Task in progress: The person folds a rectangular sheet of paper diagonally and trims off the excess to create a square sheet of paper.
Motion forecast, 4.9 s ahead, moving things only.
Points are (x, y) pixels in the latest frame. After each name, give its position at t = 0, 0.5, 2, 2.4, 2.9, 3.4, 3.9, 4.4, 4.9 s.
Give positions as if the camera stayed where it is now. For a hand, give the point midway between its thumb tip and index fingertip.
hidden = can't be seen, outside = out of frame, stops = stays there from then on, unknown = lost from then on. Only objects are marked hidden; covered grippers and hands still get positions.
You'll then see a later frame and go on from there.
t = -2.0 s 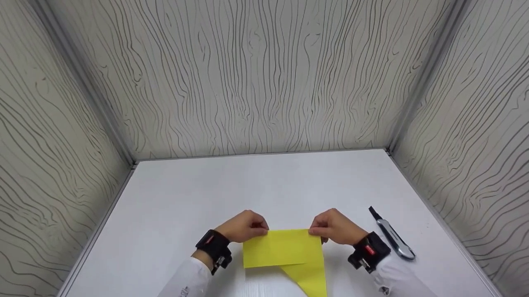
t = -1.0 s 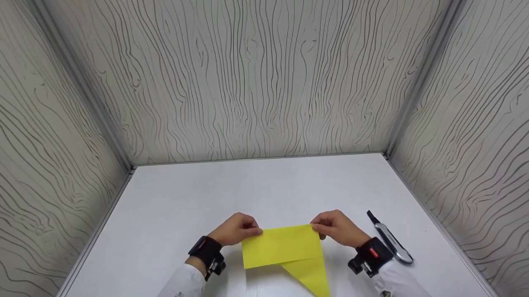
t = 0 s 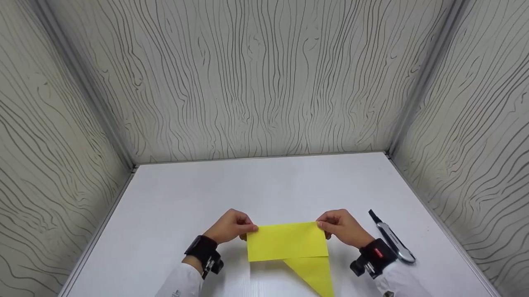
folded yellow paper: (292, 249) (290, 251) (293, 232) (290, 229) stops
black and silver utility knife: (393, 240) (393, 240) (393, 240) (393, 240) (393, 238) (388, 237) (363, 236) (341, 251) (333, 263)
left hand: (263, 237) (262, 235) (299, 281) (298, 274) stops
right hand: (322, 232) (323, 242) (333, 240) (368, 228) (389, 237) (385, 241) (358, 238) (337, 258) (330, 271)

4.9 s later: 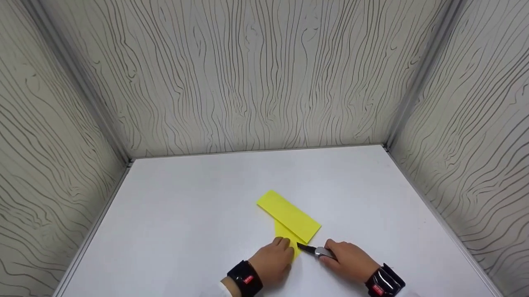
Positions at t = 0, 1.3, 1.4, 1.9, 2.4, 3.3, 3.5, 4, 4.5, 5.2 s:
black and silver utility knife: (332, 256) (340, 250) (340, 250) (342, 248) (342, 245) (339, 245) (341, 245) (335, 254) stops
left hand: (297, 268) (299, 250) (301, 253) (306, 261) (304, 262) (300, 263) (300, 263) (295, 260) (294, 252) (293, 250)
right hand: (328, 264) (338, 258) (337, 258) (340, 257) (339, 254) (337, 253) (338, 253) (333, 264) stops

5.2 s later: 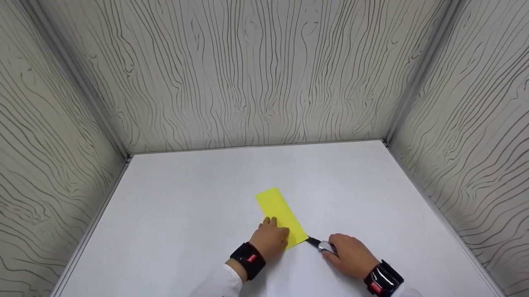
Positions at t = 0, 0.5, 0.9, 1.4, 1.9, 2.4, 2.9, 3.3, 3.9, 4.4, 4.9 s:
black and silver utility knife: (334, 250) (331, 242) (332, 242) (331, 239) (331, 238) (330, 237) (331, 235) (330, 234) (327, 232) stops
right hand: (332, 259) (329, 251) (330, 251) (330, 249) (328, 247) (328, 246) (328, 244) (328, 243) (324, 241) stops

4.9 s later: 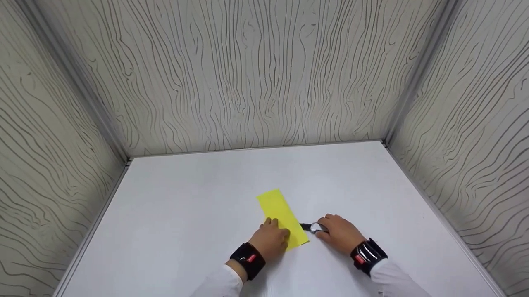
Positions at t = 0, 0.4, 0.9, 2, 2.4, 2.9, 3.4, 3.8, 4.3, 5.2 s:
folded yellow paper: (282, 219) (282, 219) (282, 219) (283, 231) stops
black and silver utility knife: (325, 229) (324, 229) (322, 227) (322, 244) (322, 243) (322, 241) (322, 238) (322, 236) (322, 235) (321, 231)
right hand: (323, 238) (322, 237) (320, 235) (321, 254) (321, 252) (321, 250) (321, 247) (320, 244) (322, 244) (320, 239)

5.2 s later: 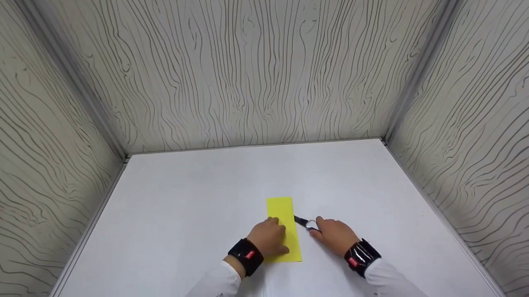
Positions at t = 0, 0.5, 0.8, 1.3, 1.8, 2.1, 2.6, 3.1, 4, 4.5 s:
folded yellow paper: (283, 229) (282, 229) (282, 229) (283, 229) (283, 229) (283, 230) (284, 238) (284, 244) stops

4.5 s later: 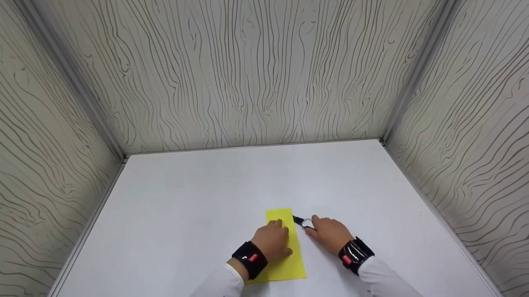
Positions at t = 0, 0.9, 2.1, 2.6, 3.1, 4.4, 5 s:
folded yellow paper: (283, 243) (284, 244) (284, 244) (284, 244) (284, 244) (287, 230) (287, 224)
black and silver utility knife: (317, 228) (315, 225) (318, 221) (332, 218) (356, 214) (378, 219) (378, 219)
left hand: (294, 249) (294, 249) (294, 249) (292, 248) (283, 270) (280, 260) (282, 254)
right hand: (316, 236) (315, 233) (318, 228) (335, 223) (358, 220) (357, 212) (298, 240)

